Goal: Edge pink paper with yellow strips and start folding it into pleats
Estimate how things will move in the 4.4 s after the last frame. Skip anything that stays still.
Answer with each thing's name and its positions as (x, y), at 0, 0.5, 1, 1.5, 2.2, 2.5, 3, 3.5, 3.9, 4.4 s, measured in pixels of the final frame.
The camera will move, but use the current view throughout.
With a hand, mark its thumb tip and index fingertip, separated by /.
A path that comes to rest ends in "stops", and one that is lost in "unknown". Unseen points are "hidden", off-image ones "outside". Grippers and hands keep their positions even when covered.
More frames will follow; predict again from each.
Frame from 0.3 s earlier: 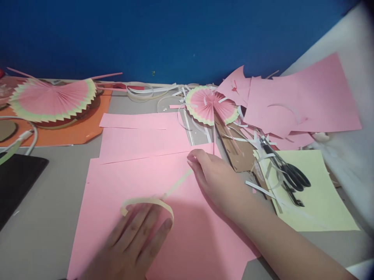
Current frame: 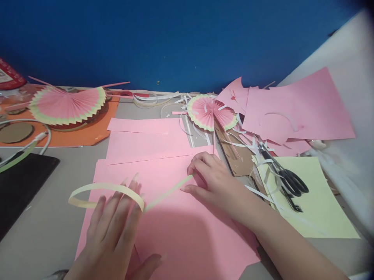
small pink paper sheet: (184, 233) (179, 222) (180, 220) (178, 231) (178, 232) (178, 232) (193, 243) (195, 249) (188, 244) (188, 244)
yellow paper strip: (105, 186) (147, 188) (185, 218) (194, 206) (197, 189) (217, 188) (214, 221) (148, 215) (146, 210) (150, 206)
yellow paper strip: (169, 192) (170, 163) (175, 162) (165, 178) (167, 178) (167, 178) (171, 190) (185, 182) (196, 177) (196, 177)
left hand: (155, 242)/(143, 195) (151, 250)/(157, 206) (159, 268)/(187, 267) (163, 259)/(181, 250) (163, 254)/(168, 209) (142, 241)/(162, 209) (159, 256)/(184, 242) (133, 269)/(152, 225) (141, 273)/(153, 218) (136, 266)/(149, 215)
right hand: (187, 185)/(192, 179) (200, 164)/(193, 148) (192, 175)/(184, 200) (191, 186)/(190, 203) (224, 151)/(223, 162) (243, 141)/(239, 154) (218, 223)/(231, 240) (156, 213)/(173, 222) (164, 206)/(176, 209) (163, 205)/(173, 211)

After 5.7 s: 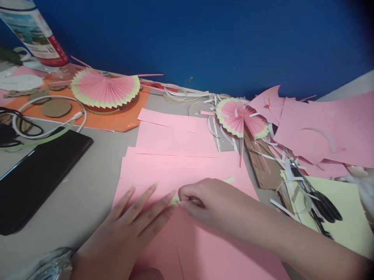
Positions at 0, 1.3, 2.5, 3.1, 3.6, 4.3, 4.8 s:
left hand: (154, 257)/(174, 209) (156, 258)/(175, 212) (161, 254)/(175, 211) (158, 257)/(177, 213) (155, 257)/(175, 213) (157, 266)/(174, 213) (156, 261)/(174, 213)

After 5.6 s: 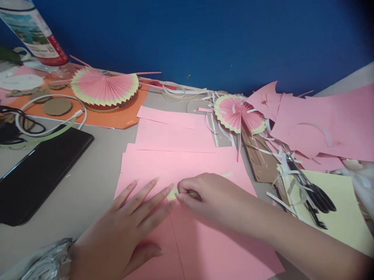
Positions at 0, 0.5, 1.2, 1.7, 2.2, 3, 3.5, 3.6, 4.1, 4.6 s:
yellow paper strip: (174, 194) (174, 193) (177, 193) (230, 185) (217, 190) (179, 192) (178, 192) (178, 192) (179, 191) (176, 193)
left hand: (157, 232)/(173, 204) (155, 226)/(171, 202) (161, 241)/(176, 200) (161, 247)/(175, 201) (165, 251)/(175, 199) (162, 248)/(174, 199) (161, 248)/(175, 199) (161, 248)/(174, 201) (166, 246)/(180, 200) (166, 241)/(175, 194)
right hand: (191, 197)/(202, 201) (190, 197)/(202, 201) (196, 197)/(206, 210) unknown

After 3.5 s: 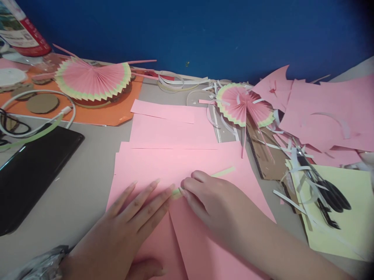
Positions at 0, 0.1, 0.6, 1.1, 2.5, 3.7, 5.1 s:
yellow paper strip: (177, 193) (177, 193) (178, 192) (175, 194) (175, 196) (186, 191) (187, 190)
yellow paper strip: (217, 174) (217, 174) (217, 174) (217, 174) (229, 181) (214, 177) (222, 169)
left hand: (160, 253)/(173, 202) (160, 254)/(173, 203) (164, 252)/(178, 203) (165, 246)/(173, 196) (153, 240)/(169, 205) (174, 247)/(179, 196) (172, 239)/(184, 197)
right hand: (194, 192)/(196, 203) (194, 192)/(195, 203) (194, 195)/(194, 206) (193, 193)/(195, 205) (191, 192)/(194, 202) (201, 187)/(204, 199) (201, 189)/(203, 199)

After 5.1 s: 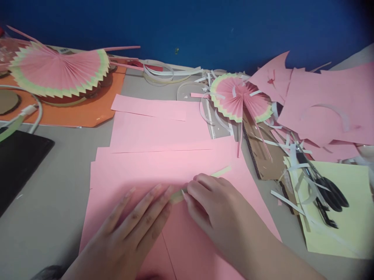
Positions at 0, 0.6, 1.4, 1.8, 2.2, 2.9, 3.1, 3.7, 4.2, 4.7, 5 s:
small pink paper sheet: (207, 240) (209, 240) (216, 247) (216, 246) (214, 244) (221, 250) (217, 241) (213, 223) (214, 223) (215, 224) (213, 225)
yellow paper strip: (178, 197) (179, 196) (182, 194) (182, 194) (182, 192) (180, 198) (182, 197) (188, 191) (188, 192) (192, 189) (193, 188)
yellow paper strip: (215, 175) (215, 175) (223, 172) (225, 171) (225, 171) (224, 173) (225, 171) (213, 177) (207, 180) (210, 179) (213, 176)
left hand: (162, 254)/(173, 207) (169, 258)/(179, 204) (174, 256)/(183, 202) (174, 256)/(183, 203) (175, 260)/(182, 203) (190, 258)/(181, 190) (190, 264)/(189, 204) (175, 221)/(184, 197) (177, 224)/(186, 198) (178, 229)/(184, 199) (178, 232)/(186, 198)
right hand: (194, 196)/(195, 207) (194, 198)/(194, 209) (197, 195)/(197, 204) (201, 193)/(198, 203) (200, 194)/(199, 204) (196, 191)/(195, 200) (197, 192)/(194, 197) (205, 196)/(202, 206) (202, 201)/(201, 206) (200, 202)/(194, 177) (209, 189)/(206, 197)

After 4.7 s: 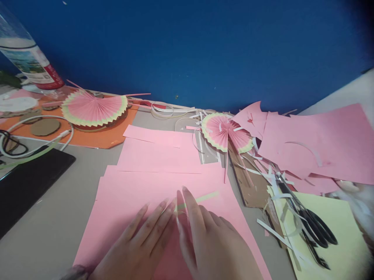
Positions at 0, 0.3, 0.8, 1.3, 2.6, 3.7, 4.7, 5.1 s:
small pink paper sheet: (199, 246) (198, 248) (195, 250) (195, 249) (196, 253) stops
yellow paper strip: (181, 208) (182, 209) (192, 208) (188, 207) (183, 207) (185, 209) (183, 207) (184, 210)
yellow paper strip: (198, 201) (202, 199) (188, 204) (185, 204) (185, 204) (187, 203) (187, 203) (191, 202)
left hand: (166, 249)/(174, 219) (166, 253)/(175, 218) (163, 254)/(174, 218) (175, 272)/(184, 215) (176, 278)/(187, 219) (175, 278)/(186, 221) outside/(184, 217) outside/(183, 216)
right hand: (186, 221)/(183, 197) (196, 210)/(193, 218) (196, 204)/(201, 217) (196, 203)/(198, 214) (199, 203)/(199, 215) (199, 210)/(202, 223) (197, 204)/(197, 213) (198, 212)/(204, 227)

